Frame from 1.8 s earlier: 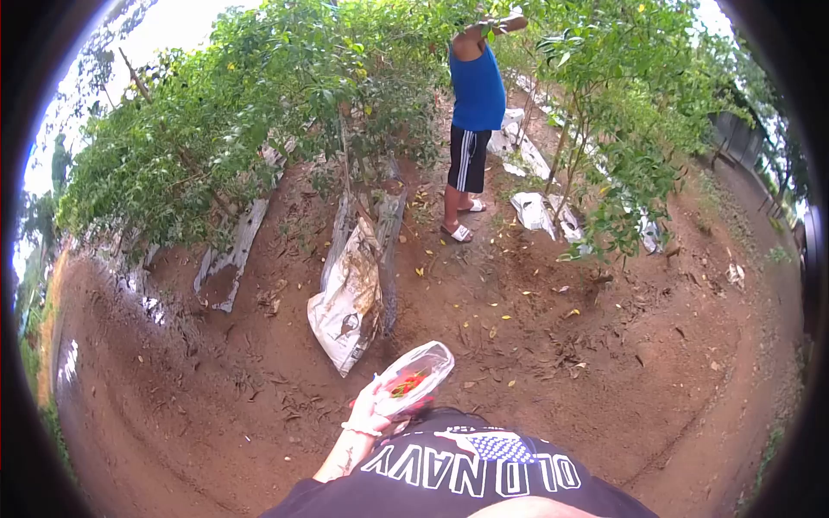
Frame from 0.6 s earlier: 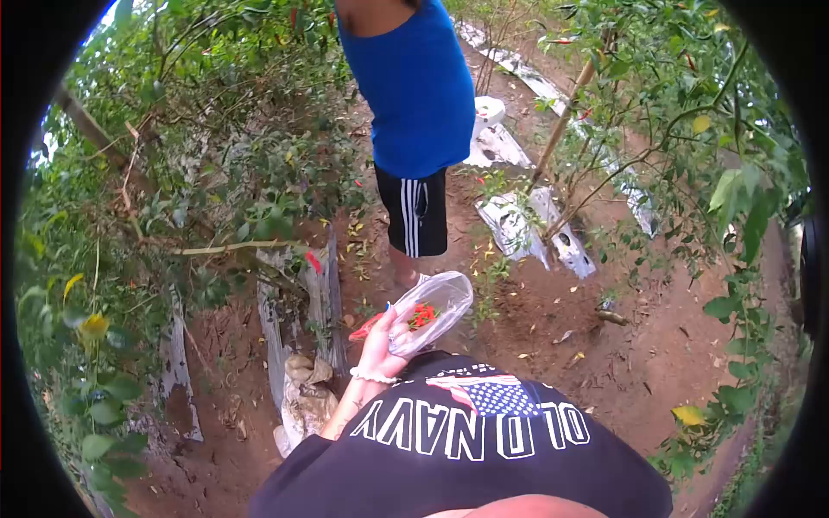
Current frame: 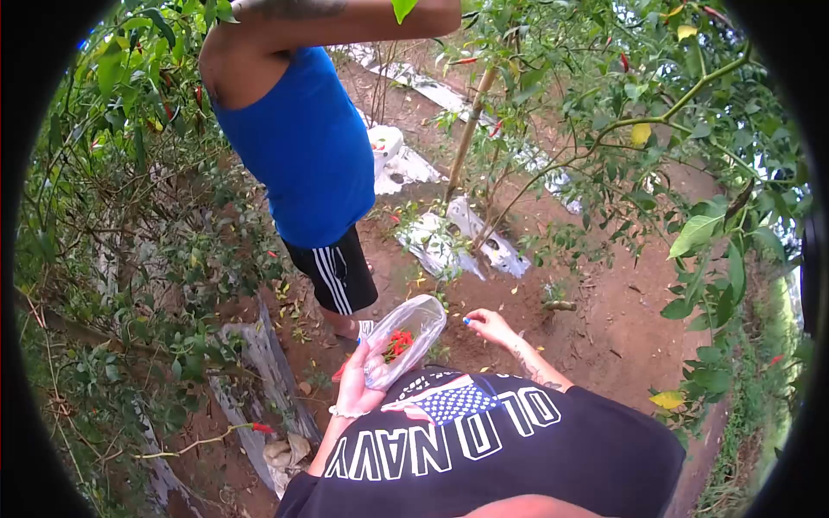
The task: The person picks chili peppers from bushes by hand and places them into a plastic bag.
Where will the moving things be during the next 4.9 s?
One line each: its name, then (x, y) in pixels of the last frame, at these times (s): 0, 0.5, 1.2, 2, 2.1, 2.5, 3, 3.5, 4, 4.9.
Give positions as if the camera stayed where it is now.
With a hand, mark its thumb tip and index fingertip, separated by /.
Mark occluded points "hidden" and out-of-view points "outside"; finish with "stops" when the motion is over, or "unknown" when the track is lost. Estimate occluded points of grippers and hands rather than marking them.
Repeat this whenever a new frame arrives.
clear plastic bag of chilies: (403, 342) (381, 332) (376, 317) (356, 318) (361, 318) (394, 289) (407, 297) (408, 299) (416, 305) (400, 311)
left hand: (363, 339)/(383, 339) (348, 325)/(365, 331) (332, 318)/(357, 314) (324, 322)/(347, 318) (319, 328)/(340, 322) (347, 286)/(373, 280) (366, 283)/(390, 281) (369, 274)/(390, 276) (370, 281)/(391, 283) (365, 306)/(389, 305)
right hand: (467, 323)/(466, 318) (441, 286)/(440, 279) (442, 286)/(440, 278) (426, 303)/(421, 297) (426, 303)/(422, 299) (410, 300)/(401, 291) (452, 174)/(445, 164) (504, 70)/(497, 55) outside outside

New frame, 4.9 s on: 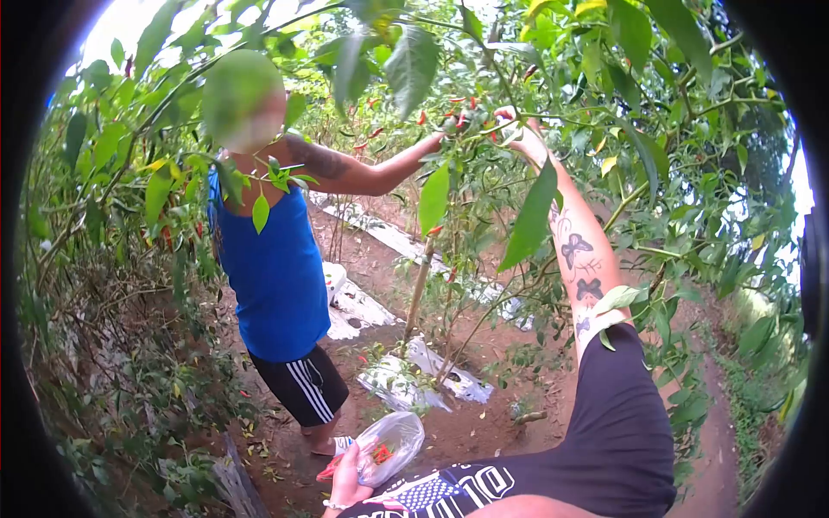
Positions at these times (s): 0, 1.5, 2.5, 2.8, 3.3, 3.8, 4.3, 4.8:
clear plastic bag of chilies: (386, 448) (468, 273) (460, 209) (464, 219) (462, 213) (458, 215) (465, 203) (472, 205)
handful of red chili peppers: hidden hidden (484, 124) (487, 125) (503, 122) (483, 115) (494, 126) (500, 132)
left hand: (353, 446)/(375, 444) (446, 198)/(451, 210) (471, 115)/(466, 112) (475, 129)/(469, 121) (473, 139)/(465, 126) (468, 141)/(462, 131) (484, 106)/(484, 112) (492, 115)/(497, 124)
right hand: (499, 118)/(497, 109) (492, 121)/(485, 117) (486, 126)/(483, 121) (490, 132)/(486, 127) (509, 128)/(500, 122) (486, 113)/(487, 110) (497, 125)/(492, 119) (501, 131)/(498, 128)

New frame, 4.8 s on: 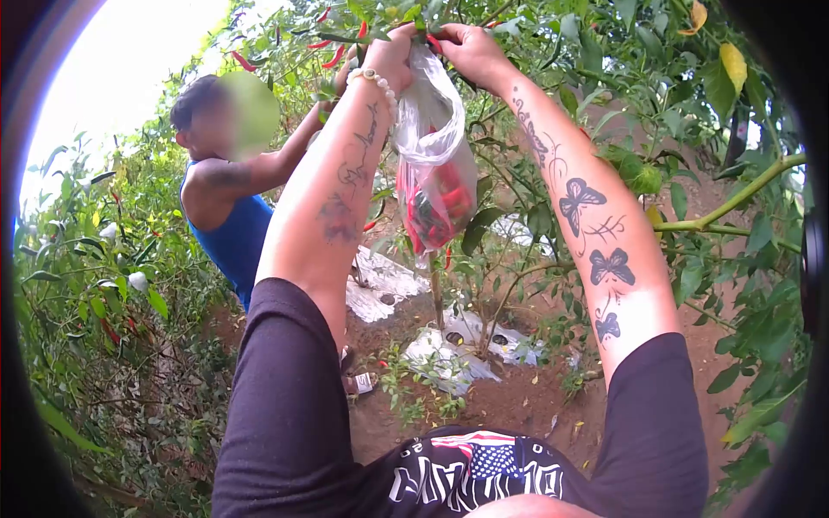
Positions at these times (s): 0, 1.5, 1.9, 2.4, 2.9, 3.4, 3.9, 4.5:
clear plastic bag of chilies: (434, 162) (436, 182) (436, 185) (436, 187) (441, 194) (444, 190) (441, 187) (441, 178)
handful of red chili peppers: (435, 43) (448, 70) hidden hidden hidden (398, 82) hidden hidden
left hand: (416, 24)/(428, 33) (437, 51)/(439, 55) (433, 68)/(433, 65) (433, 71)/(422, 68) (421, 89)/(430, 70) (423, 83)/(429, 70) (435, 66)/(430, 61) (420, 40)/(438, 38)
right hand: (434, 40)/(431, 38) (443, 63)/(446, 70) (444, 67)/(452, 75) (454, 31)/(457, 24) (384, 58)/(407, 57) (387, 75)/(399, 75) (416, 60)/(423, 73) (444, 50)/(446, 62)

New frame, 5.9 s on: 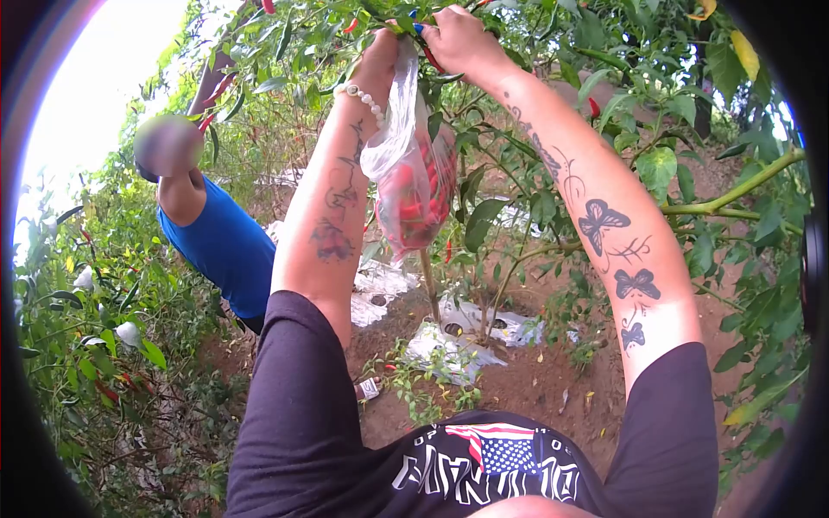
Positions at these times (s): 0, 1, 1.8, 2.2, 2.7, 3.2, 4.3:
clear plastic bag of chilies: (409, 166) (431, 166) (441, 173) (440, 181) (463, 191) (470, 188) (446, 191)
handful of red chili peppers: (431, 57) hidden hidden (436, 47) (435, 68) (401, 43) (411, 54)
left hand: (400, 29)/(413, 30) (392, 23)/(405, 22) (402, 28)/(416, 28) (423, 36)/(438, 45) (412, 58)/(420, 53) (438, 68)/(449, 60) (442, 59)/(445, 54)
right hand: (426, 24)/(439, 22) (413, 39)/(422, 35) (411, 48)/(421, 56) outside/(430, 7) (422, 18)/(406, 30) (409, 26)/(414, 27) (401, 32)/(392, 31)

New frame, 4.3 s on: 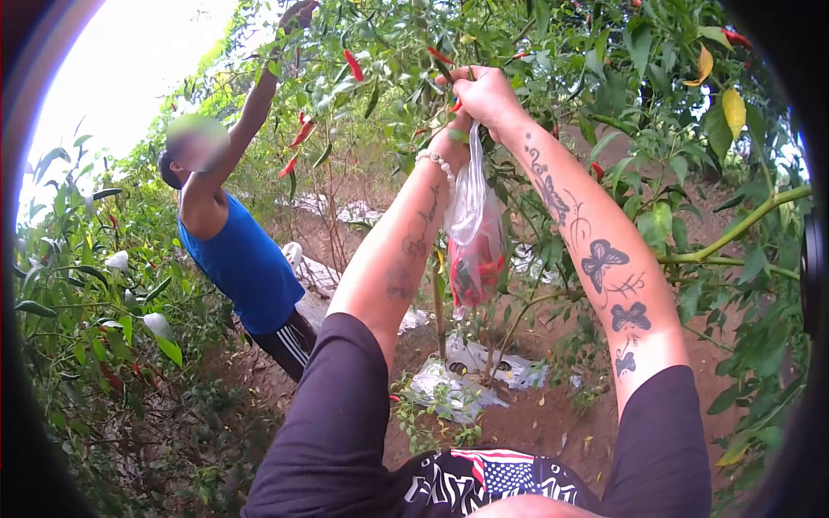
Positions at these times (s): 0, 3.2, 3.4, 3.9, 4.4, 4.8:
clear plastic bag of chilies: (474, 233) outside outside outside outside outside
handful of red chili peppers: (456, 104) (393, 421) (426, 496) hidden hidden hidden
left hand: (481, 110)/(484, 105) outside outside outside outside outside
right hand: (450, 82)/(441, 80) (381, 413)/(382, 419) (411, 490)/(413, 495) outside outside outside

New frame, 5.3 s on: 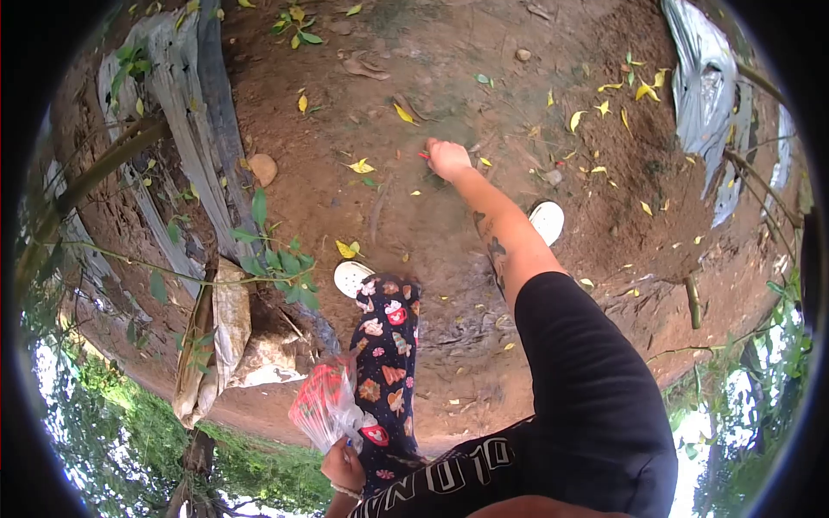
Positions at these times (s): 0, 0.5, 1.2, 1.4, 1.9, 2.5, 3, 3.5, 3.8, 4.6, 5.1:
small red chili pepper: (424, 155) (343, 349) hidden hidden hidden hidden hidden hidden hidden hidden hidden
left hand: (348, 448)/(345, 441) (320, 439)/(323, 429) unknown
right hand: (431, 158)/(432, 150) (375, 371)/(373, 351) unknown

